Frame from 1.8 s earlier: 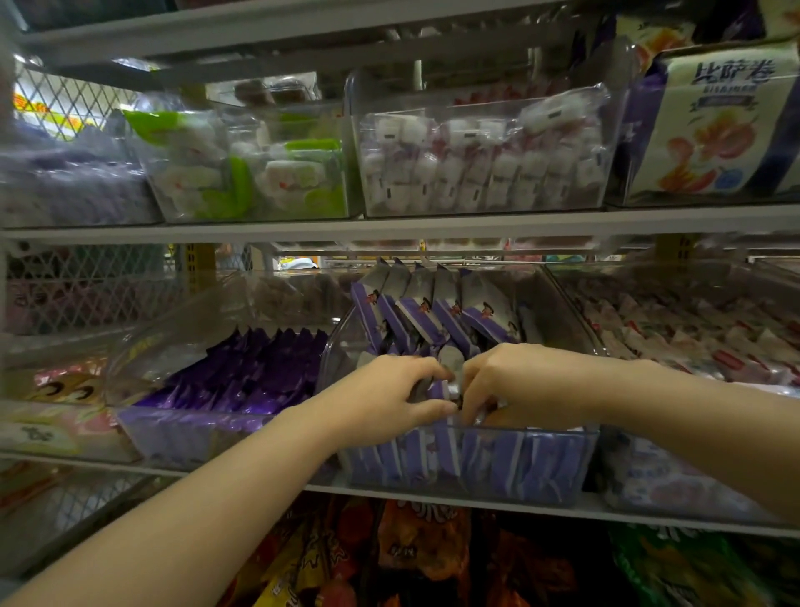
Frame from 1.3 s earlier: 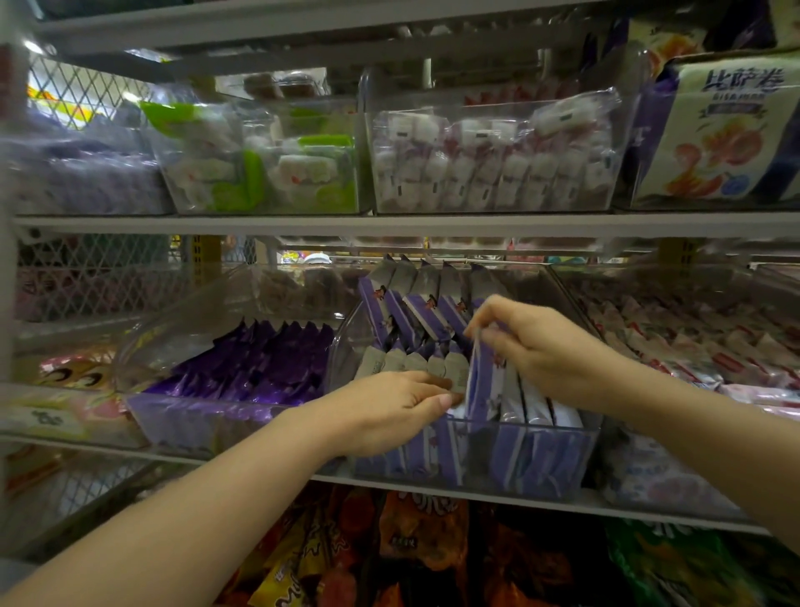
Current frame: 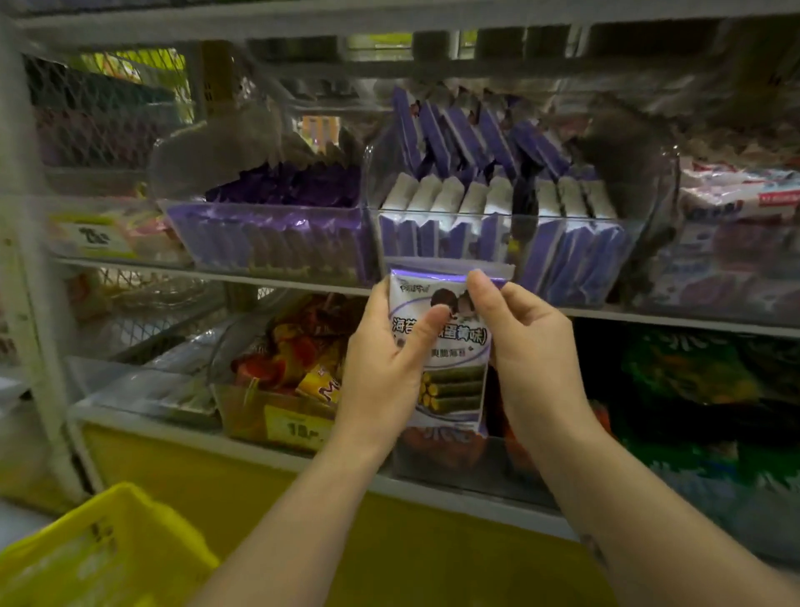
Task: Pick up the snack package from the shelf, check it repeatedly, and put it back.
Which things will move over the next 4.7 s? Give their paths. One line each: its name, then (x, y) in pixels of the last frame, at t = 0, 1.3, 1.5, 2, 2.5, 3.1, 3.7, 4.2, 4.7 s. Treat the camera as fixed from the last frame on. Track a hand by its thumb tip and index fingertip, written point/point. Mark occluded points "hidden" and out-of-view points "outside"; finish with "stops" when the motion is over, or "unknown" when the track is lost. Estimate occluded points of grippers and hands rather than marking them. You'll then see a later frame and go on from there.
purple and white seaweed roll packet: (440, 350) (401, 384) (416, 381) (431, 359) (417, 339) (422, 381) (405, 364) (420, 356) (396, 361)
left hand: (451, 298)/(436, 280) (349, 309)/(390, 319) (372, 325)/(408, 332) (403, 364)/(402, 321) (421, 357)/(415, 301) (410, 351)/(392, 285) (377, 359)/(371, 328) (380, 340)/(372, 313) (415, 379)/(402, 335)
right hand: (467, 276)/(449, 291) (420, 374)/(394, 382) (433, 374)/(404, 383) (451, 347)/(414, 358) (434, 349)/(420, 305) (422, 413)/(422, 320) (454, 385)/(449, 353) (488, 313)/(453, 327) (444, 342)/(422, 337)

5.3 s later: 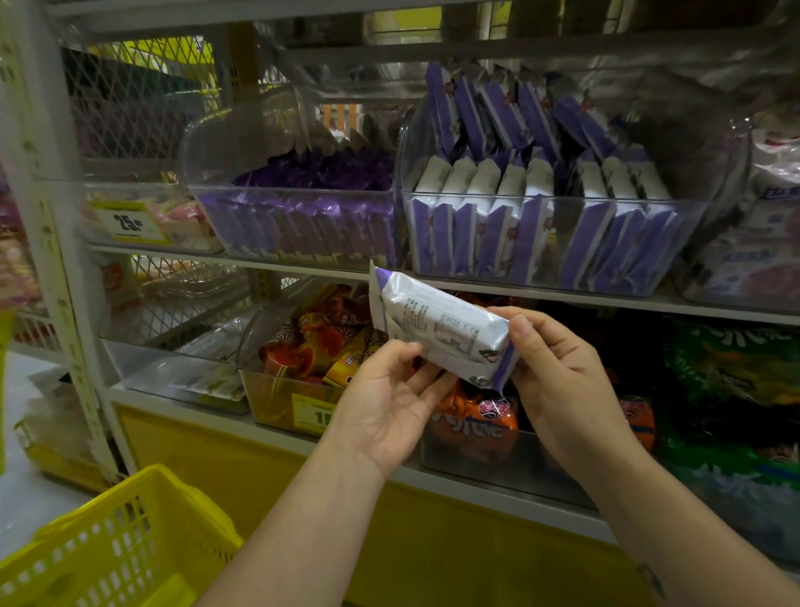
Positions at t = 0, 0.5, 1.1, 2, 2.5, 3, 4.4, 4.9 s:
purple and white seaweed roll packet: (444, 329) (485, 198) (583, 83) (575, 168) (573, 209) stops
purple and white seaweed roll packet: (588, 225) (588, 225) (588, 225) (588, 225) (593, 207) (654, 91) (626, 146) (593, 187)
left hand: (428, 349)/(434, 325) (501, 236)/(416, 156) (588, 121)/(547, 73) (569, 191)/(579, 157) (563, 183)/(562, 204) (554, 173)/(566, 191) (606, 133)/(590, 113) (565, 124)/(581, 119)
right hand: (513, 323)/(479, 317) (545, 227)/(530, 164) (594, 107)/(562, 123) (598, 193)/(562, 210) (590, 201)/(553, 217) (640, 35)/(630, 50) (661, 70)/(624, 83) (623, 124)/(590, 113)

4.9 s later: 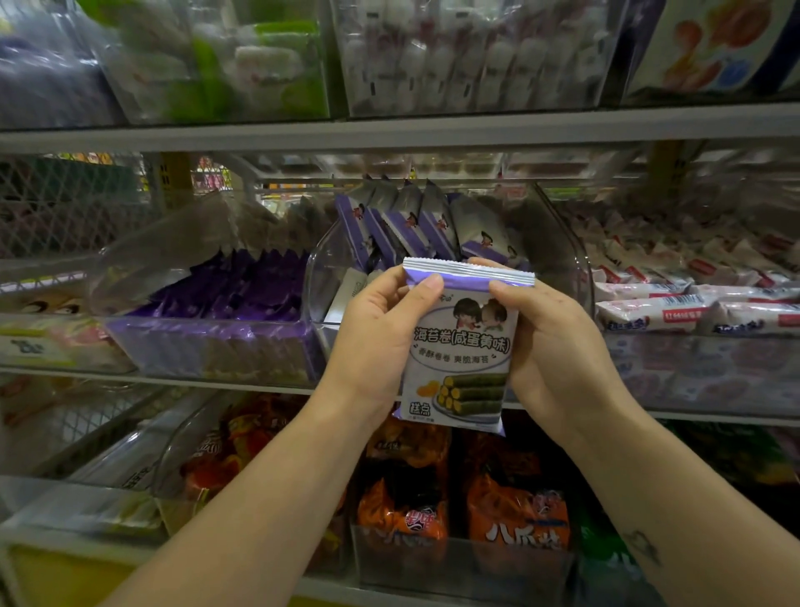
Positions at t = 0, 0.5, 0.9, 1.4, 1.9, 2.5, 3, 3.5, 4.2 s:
purple and white seaweed roll packet: (460, 347) (469, 341) (450, 336) (473, 293) (474, 250) (467, 242) (446, 260) (411, 252) (427, 214)
left hand: (440, 280)/(454, 273) (423, 271)/(458, 274) (398, 255)/(433, 263) (439, 307)/(461, 290) (488, 275)/(459, 212) (438, 277)/(462, 222) (471, 241)/(416, 163) (377, 221)/(357, 198) (437, 232)/(377, 182)
right hand: (485, 281)/(461, 267) (508, 269)/(471, 265) (464, 346)/(436, 350) (488, 284)/(455, 296) (500, 236)/(450, 250) (485, 276)/(495, 198) (453, 310)/(460, 240) (494, 287)/(501, 272) (481, 242)/(484, 211)

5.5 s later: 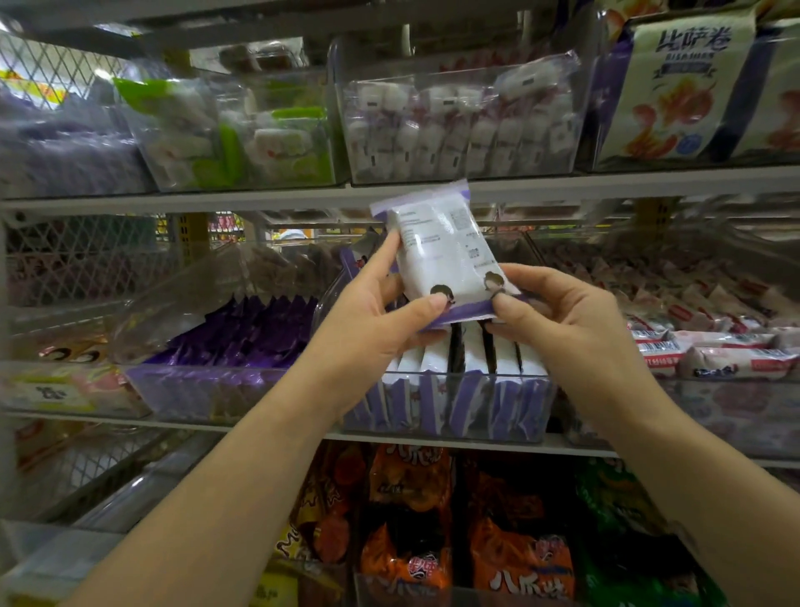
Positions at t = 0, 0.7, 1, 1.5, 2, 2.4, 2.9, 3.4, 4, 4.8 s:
purple and white seaweed roll packet: (444, 257) (527, 284) (539, 263) (483, 325) (479, 379) stops
purple and white seaweed roll packet: (505, 388) (505, 388) (505, 388) (505, 388) (505, 388) (505, 388) (497, 383) (513, 304) (489, 274) (395, 486)
left hand: (438, 306)/(403, 227) (509, 253)/(518, 232) (488, 337)/(499, 351) (451, 356)/(467, 363) (448, 358)/(458, 368) (476, 353)/(493, 350) (472, 353)/(483, 359) (472, 351)/(484, 357) (438, 268)/(473, 288) (379, 413)/(396, 391)
right hand: (492, 299)/(484, 265) (503, 295)/(495, 226) (530, 263)/(526, 243) (458, 336)/(485, 312) (452, 354)/(485, 356) (492, 368)/(478, 377) (487, 380)/(488, 391) (511, 246)/(505, 257) (507, 274)/(528, 278) (425, 425)/(404, 414)

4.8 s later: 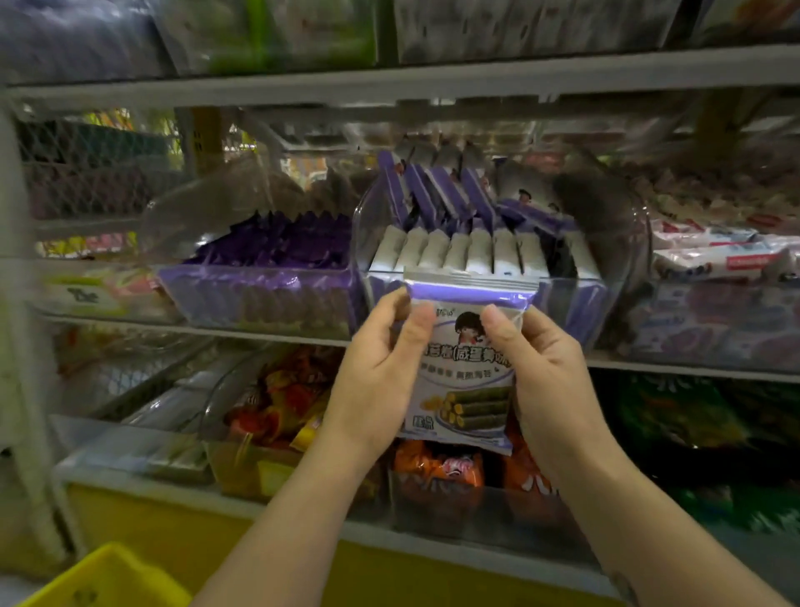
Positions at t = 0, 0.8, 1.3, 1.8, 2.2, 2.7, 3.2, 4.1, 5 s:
purple and white seaweed roll packet: (465, 363) (415, 474) (433, 450) (449, 438) (436, 426) (444, 455) (427, 463) (429, 433) (411, 422)
left hand: (438, 301)/(449, 288) (381, 401)/(409, 402) (412, 472)/(424, 429) (405, 484)/(412, 404) (438, 472)/(414, 398) (421, 474)/(440, 443) (403, 453)/(406, 421) (381, 409)/(360, 397) (404, 444)/(418, 422)
right hand: (488, 315)/(461, 307) (453, 392)/(411, 403) (447, 447)/(417, 459) (452, 430)/(431, 429) (445, 420)/(416, 422) (467, 437)/(458, 402) (424, 473)/(434, 388) (480, 429)/(474, 427) (459, 445)/(459, 457)

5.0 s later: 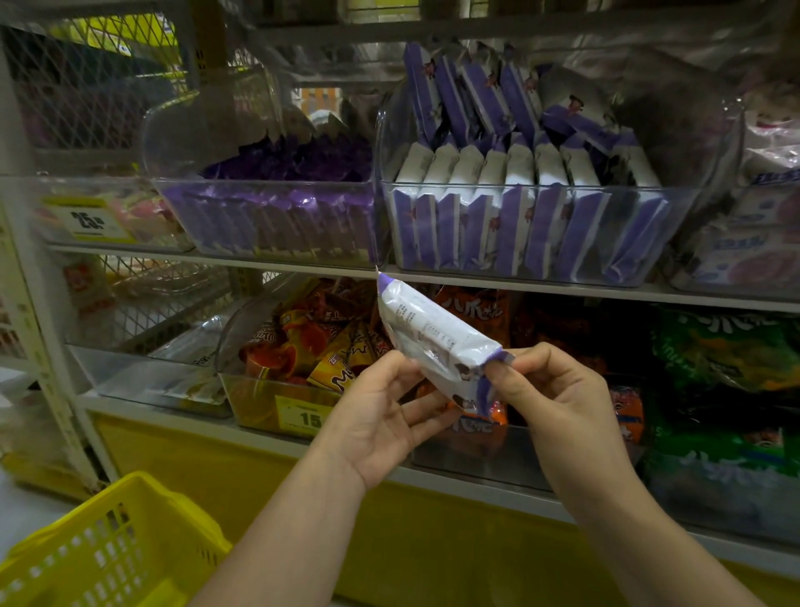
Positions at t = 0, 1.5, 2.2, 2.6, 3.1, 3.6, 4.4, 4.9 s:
purple and white seaweed roll packet: (440, 347) (702, 63) (682, 113) (698, 157) (671, 191) (671, 191) (671, 191) hidden
purple and white seaweed roll packet: (638, 215) (638, 215) (638, 215) (638, 215) (653, 220) (671, 134) outside (589, 180)
left hand: (430, 372)/(443, 355) (654, 32)/(631, 52) (664, 126)/(635, 99) (642, 179)/(615, 195) (647, 201)/(672, 201) (671, 108)/(688, 115) outside (566, 61)/outside
right hand: (495, 369)/(494, 383) (724, 111)/(672, 103) (703, 125)/(672, 74) (713, 117)/(674, 74) (700, 126)/(675, 72) (700, 122)/(678, 72) outside (606, 173)/(547, 163)

